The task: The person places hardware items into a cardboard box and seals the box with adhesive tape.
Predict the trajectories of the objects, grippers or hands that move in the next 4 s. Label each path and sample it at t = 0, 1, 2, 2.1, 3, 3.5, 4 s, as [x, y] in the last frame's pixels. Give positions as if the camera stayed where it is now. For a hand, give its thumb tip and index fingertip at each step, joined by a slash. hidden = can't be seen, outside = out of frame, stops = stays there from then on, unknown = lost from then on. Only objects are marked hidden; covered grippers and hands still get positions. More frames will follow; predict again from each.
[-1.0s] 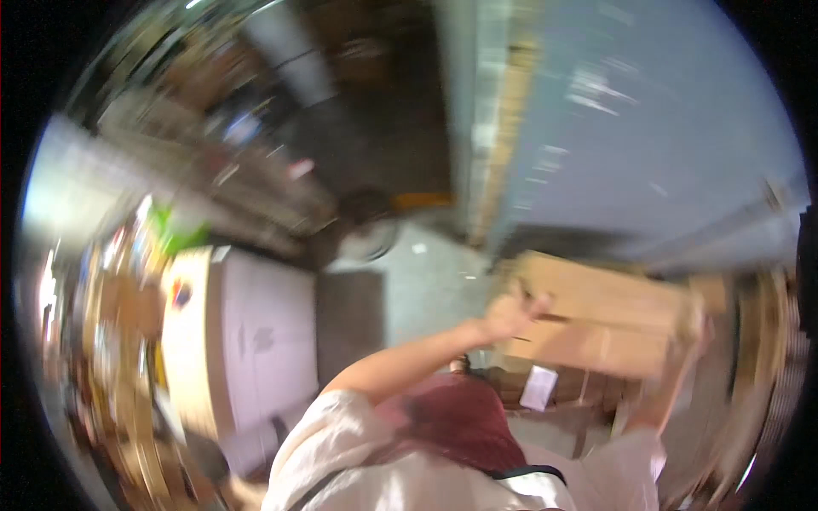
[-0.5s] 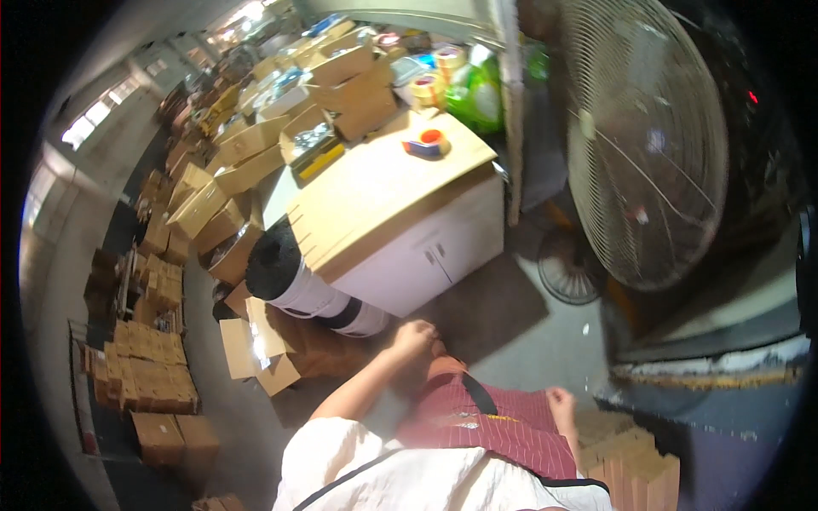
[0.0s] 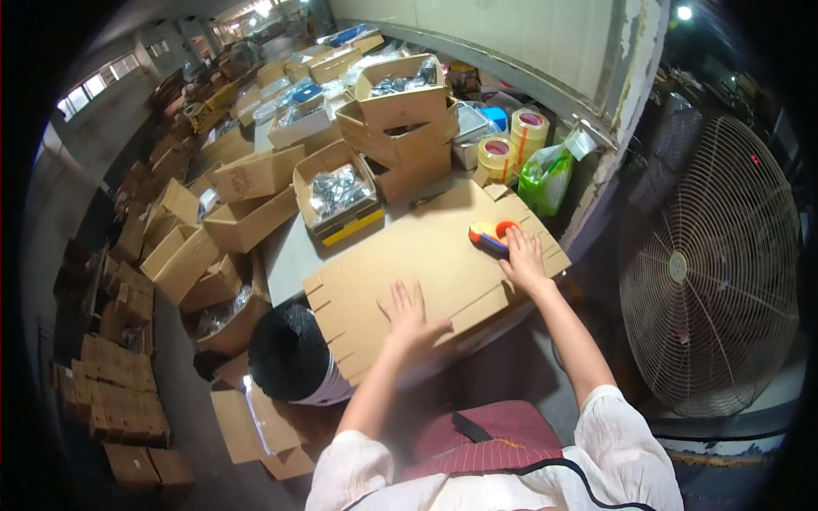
orange and blue tape dispenser: [493, 238] [498, 132] [483, 140] stops
flat slotted cardboard sheet: [409, 275] [436, 265] [402, 281] [403, 281] [414, 276] stops
left hand: [451, 328]/[413, 284] [460, 347]/[436, 298] [295, 360]/[280, 346] [291, 357]/[282, 346] [295, 340]/[287, 333] [293, 337]/[289, 330] [300, 343]/[294, 337]
right hand: [502, 262]/[509, 230] [502, 157]/[502, 147] [436, 288]/[421, 276] stops

